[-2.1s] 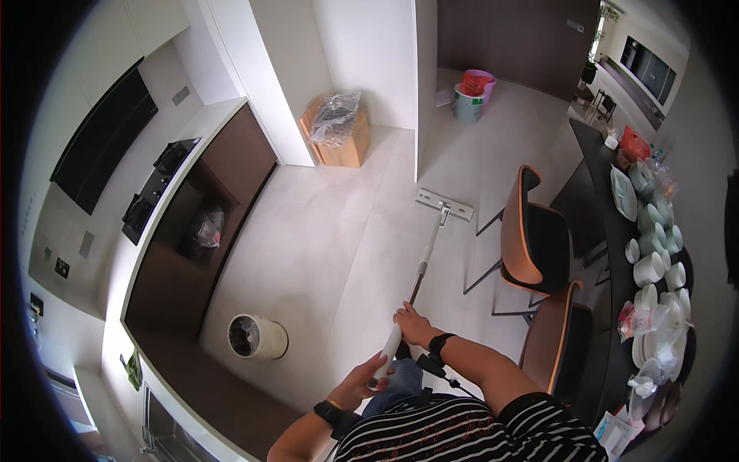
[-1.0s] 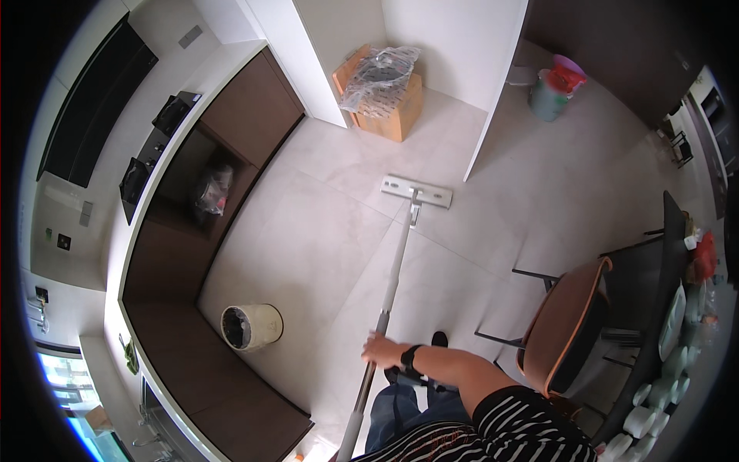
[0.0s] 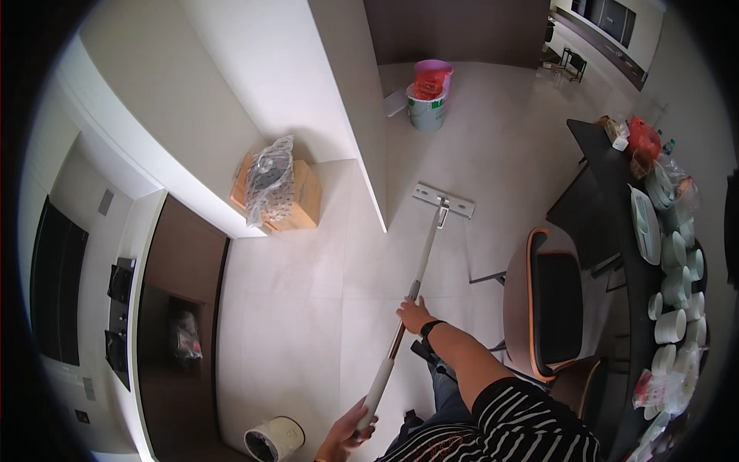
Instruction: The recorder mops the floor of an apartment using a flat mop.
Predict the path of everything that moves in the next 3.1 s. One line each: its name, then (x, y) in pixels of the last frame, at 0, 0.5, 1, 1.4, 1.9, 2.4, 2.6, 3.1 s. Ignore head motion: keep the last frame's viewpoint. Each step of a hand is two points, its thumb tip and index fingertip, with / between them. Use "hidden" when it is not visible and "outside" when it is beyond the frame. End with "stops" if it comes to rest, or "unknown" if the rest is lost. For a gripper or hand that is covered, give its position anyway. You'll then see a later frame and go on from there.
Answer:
flat mop with white and silver handle: (418, 278) (448, 201) (420, 252) (398, 241) (441, 181) (487, 124) (466, 131) (508, 87)
left hand: (365, 407)/(372, 399) (410, 292)/(413, 293) (314, 323)/(325, 334) (274, 279)/(286, 295) (325, 226)/(336, 242) (427, 139)/(431, 141) (389, 127)/(390, 140) (465, 76)/(467, 81)
right hand: (404, 322)/(400, 318) (429, 274)/(419, 268) (375, 312)/(373, 310) (350, 287)/(352, 284) (409, 217)/(409, 215) (455, 159)/(453, 157) (418, 160)/(418, 159) (482, 115)/(481, 113)

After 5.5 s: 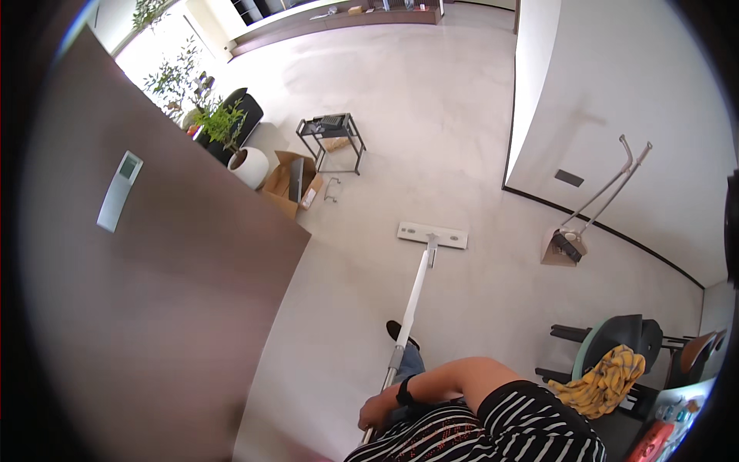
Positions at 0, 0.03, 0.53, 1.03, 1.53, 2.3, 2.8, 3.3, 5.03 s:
flat mop with white and silver handle: (406, 326) (404, 320) (409, 159) (408, 153) (425, 86) (427, 49) (418, 73) (436, 30) (453, 3)
left hand: outside (324, 459)/outside (370, 239)/(376, 245) (334, 193)/(345, 207) (383, 120)/(386, 126) (406, 64)/(411, 69) (351, 67)/(357, 76) (409, 39)/(412, 42) (435, 4)/(438, 6)
right hand: (374, 424)/(369, 422) (373, 418)/(368, 417) (404, 213)/(398, 206) (377, 221)/(370, 224) (411, 127)/(407, 126) (424, 78)/(423, 76) (383, 76)/(379, 77) (428, 51)/(428, 50) (446, 17)/(446, 16)

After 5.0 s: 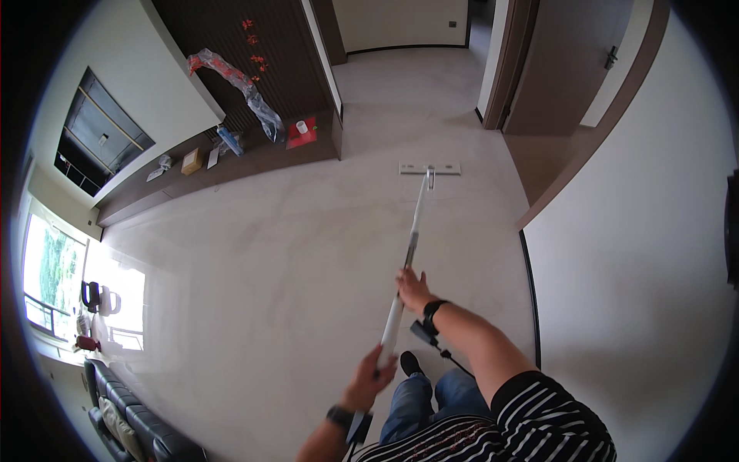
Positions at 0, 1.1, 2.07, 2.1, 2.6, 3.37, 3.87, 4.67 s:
flat mop with white and silver handle: (415, 236) (420, 99) (441, 44) (445, 42) (432, 44) (463, 30) (474, 24) (483, 12)
left hand: (379, 347)/(394, 355) (404, 140)/(407, 146) (417, 49)/(419, 55) (423, 46)/(425, 52) (385, 28)/(387, 36) (430, 11)/(432, 17) (447, 7)/(450, 13) (479, 5)/(484, 7)
right hand: (400, 295)/(397, 280) (414, 147)/(409, 140) (430, 73)/(428, 71) (435, 69)/(433, 66) (402, 55)/(400, 55) (440, 36)/(440, 36) (460, 35)/(460, 36) (479, 24)/(475, 22)

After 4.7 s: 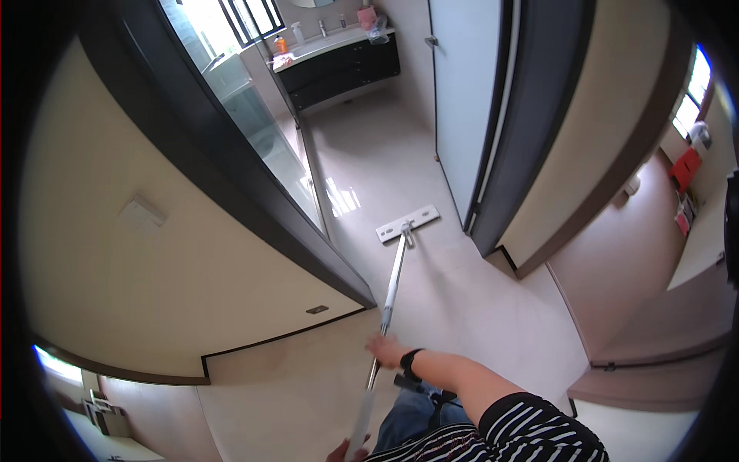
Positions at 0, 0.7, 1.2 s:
flat mop with white and silver handle: (390, 300) (387, 228) (383, 123)
left hand: (350, 436)/(370, 438) (349, 339)/(364, 347) (378, 162)/(388, 164)
right hand: (380, 360)/(371, 345) (381, 314)/(377, 317) (386, 166)/(382, 162)

